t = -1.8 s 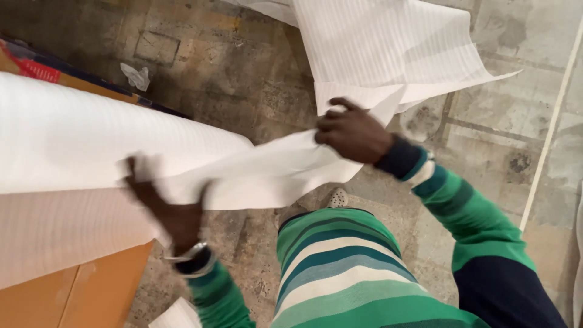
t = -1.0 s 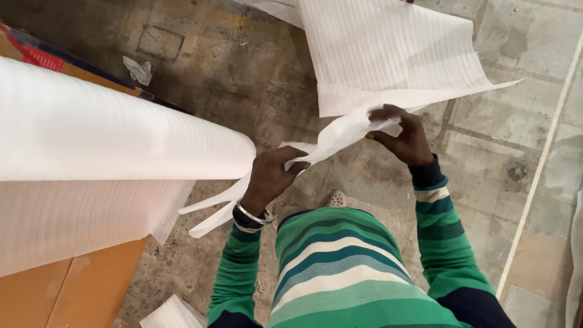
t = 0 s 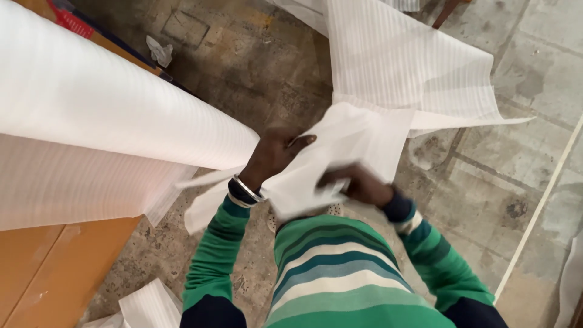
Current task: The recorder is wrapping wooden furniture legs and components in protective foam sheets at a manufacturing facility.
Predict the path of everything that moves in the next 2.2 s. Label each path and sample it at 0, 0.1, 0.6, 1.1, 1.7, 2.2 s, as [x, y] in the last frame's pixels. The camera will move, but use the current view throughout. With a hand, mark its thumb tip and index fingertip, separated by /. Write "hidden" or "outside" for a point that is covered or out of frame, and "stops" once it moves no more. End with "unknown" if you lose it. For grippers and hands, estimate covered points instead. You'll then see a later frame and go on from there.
white foam sheet: [328, 159] [323, 159] [319, 137] [329, 133] [328, 137] [338, 143]
left hand: [312, 135]/[310, 126] [314, 145]/[314, 136] [321, 144]/[319, 125] [325, 145]/[323, 139] [338, 164]/[326, 139] [343, 155]/[337, 144]
right hand: [331, 197]/[318, 192] [356, 164]/[340, 150] [346, 142]/[344, 130] [335, 152]/[330, 142] [344, 145]/[337, 137] [373, 130]/[369, 125]

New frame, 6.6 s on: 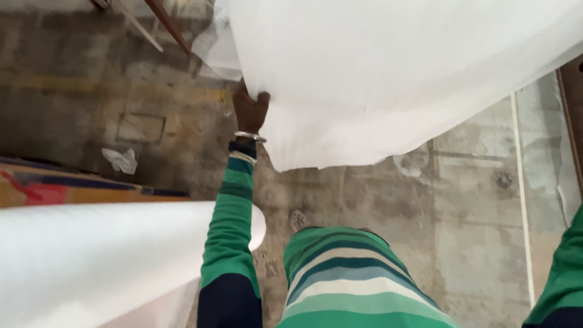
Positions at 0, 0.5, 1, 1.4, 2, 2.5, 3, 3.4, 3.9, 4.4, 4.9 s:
white foam sheet: [383, 73] [383, 46] [369, 41] [356, 60] [341, 150] [317, 186] [318, 198] [317, 200] [315, 203] [332, 191] [307, 183]
left hand: [264, 94]/[259, 76] [270, 86]/[266, 76] [263, 82]/[243, 66] [255, 104]/[252, 101] [254, 191]/[246, 181] [255, 230]/[256, 225] [264, 250]/[266, 247] [271, 246]/[268, 235] [273, 265]/[264, 252] [248, 240]/[250, 229] [187, 242]/[197, 228]

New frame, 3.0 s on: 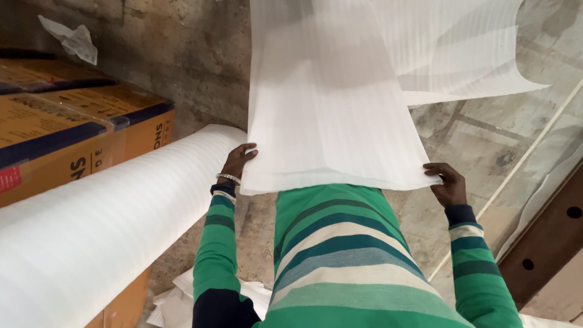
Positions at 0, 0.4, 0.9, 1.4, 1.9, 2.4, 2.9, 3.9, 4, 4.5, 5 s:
white foam sheet: [328, 109] [326, 112] [323, 113] [348, 114] [320, 110] [364, 135] [343, 124] [250, 143] [230, 141] [173, 137] [133, 164]
left hand: [254, 150]/[257, 146] [262, 149]/[261, 135] [260, 166]/[254, 149] [237, 140]/[242, 127] [162, 136]/[175, 122] [380, 140]/[386, 101] [293, 140]/[293, 135] [200, 190]/[157, 192] [108, 214]/[67, 218] outside outside
right hand: [431, 183]/[427, 173] [434, 186]/[427, 174] [426, 198]/[420, 185] [459, 134]/[464, 125] [464, 128]/[472, 115] [389, 136]/[388, 120] [371, 114]/[374, 94] [336, 114]/[372, 84] [347, 114]/[385, 93] [342, 70]/[361, 47] [357, 76]/[354, 70]

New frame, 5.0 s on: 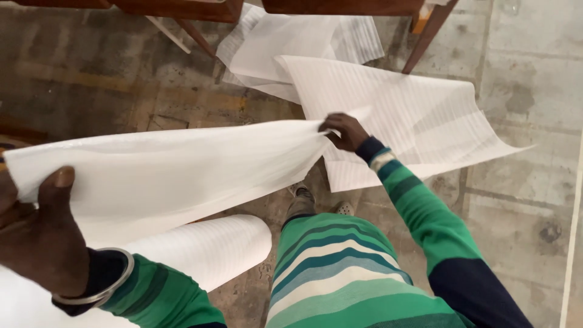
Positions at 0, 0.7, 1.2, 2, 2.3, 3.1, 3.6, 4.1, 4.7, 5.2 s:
white foam sheet: [173, 178] [265, 172] [209, 181] [227, 168] [227, 167] [236, 171] [242, 169] [276, 144] [150, 122] [237, 147]
left hand: [70, 172]/[51, 168] [278, 147]/[270, 133] [300, 154]/[300, 144] [326, 178]/[331, 168] [328, 178]/[331, 170] [321, 165]/[327, 154] [324, 152]/[321, 133] [251, 122]/[233, 109] [80, 106]/[49, 87] [306, 124]/[303, 103]
right hand: [327, 135]/[322, 131] [312, 176]/[300, 144] [324, 165]/[307, 156] [348, 181]/[334, 175] [344, 182]/[341, 179] [347, 178]/[340, 164] [338, 151]/[336, 138] [361, 147]/[366, 133] [460, 168]/[466, 153] [320, 127]/[314, 95]

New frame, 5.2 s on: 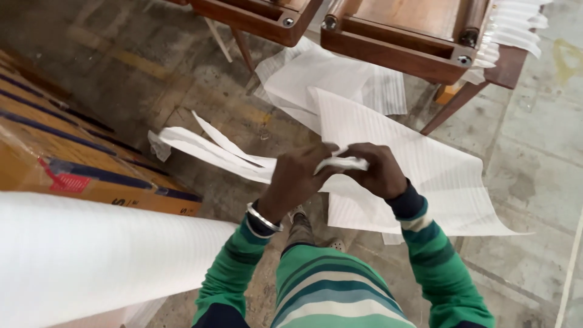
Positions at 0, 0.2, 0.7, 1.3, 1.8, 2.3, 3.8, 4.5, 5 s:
white foam sheet: [269, 170] [326, 175] [348, 159] [331, 165] [280, 154] [285, 178] [344, 181] [316, 157] [286, 143]
left hand: [335, 166]/[337, 149] [304, 179]/[301, 166] [321, 201]/[319, 192] [325, 147]/[327, 146] [314, 125]/[314, 122] [333, 198]/[327, 179] [330, 212]/[342, 205] [315, 159]/[322, 145] [284, 136]/[291, 129]
right hand: [343, 172]/[345, 144] [381, 165]/[376, 154] [372, 98]/[380, 82] [342, 225]/[361, 167] [333, 174]/[381, 145] [334, 158]/[333, 146] [365, 240]/[356, 236] [331, 182]/[324, 158] [309, 159]/[289, 133]

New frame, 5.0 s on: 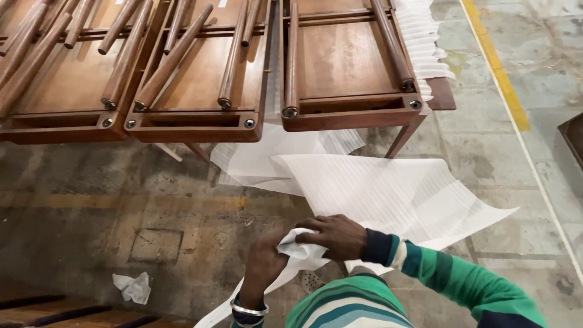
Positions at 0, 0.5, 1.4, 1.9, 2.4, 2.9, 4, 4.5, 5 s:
white foam sheet: [296, 251] [289, 245] [233, 267] [281, 233] [272, 237] [267, 246] [202, 260] [187, 254] [165, 244]
left hand: [292, 244]/[295, 234] [288, 244]/[288, 230] [292, 244]/[292, 234] [271, 230]/[268, 223] [268, 228]/[261, 221] [262, 249]/[259, 235] unknown
right hand: [322, 256]/[296, 240] [304, 244]/[289, 237] [301, 251]/[292, 240] [324, 242]/[318, 226] [310, 239]/[305, 228] [300, 252]/[292, 233] [375, 237]/[363, 225] [352, 250]/[342, 194] [305, 216]/[299, 209]

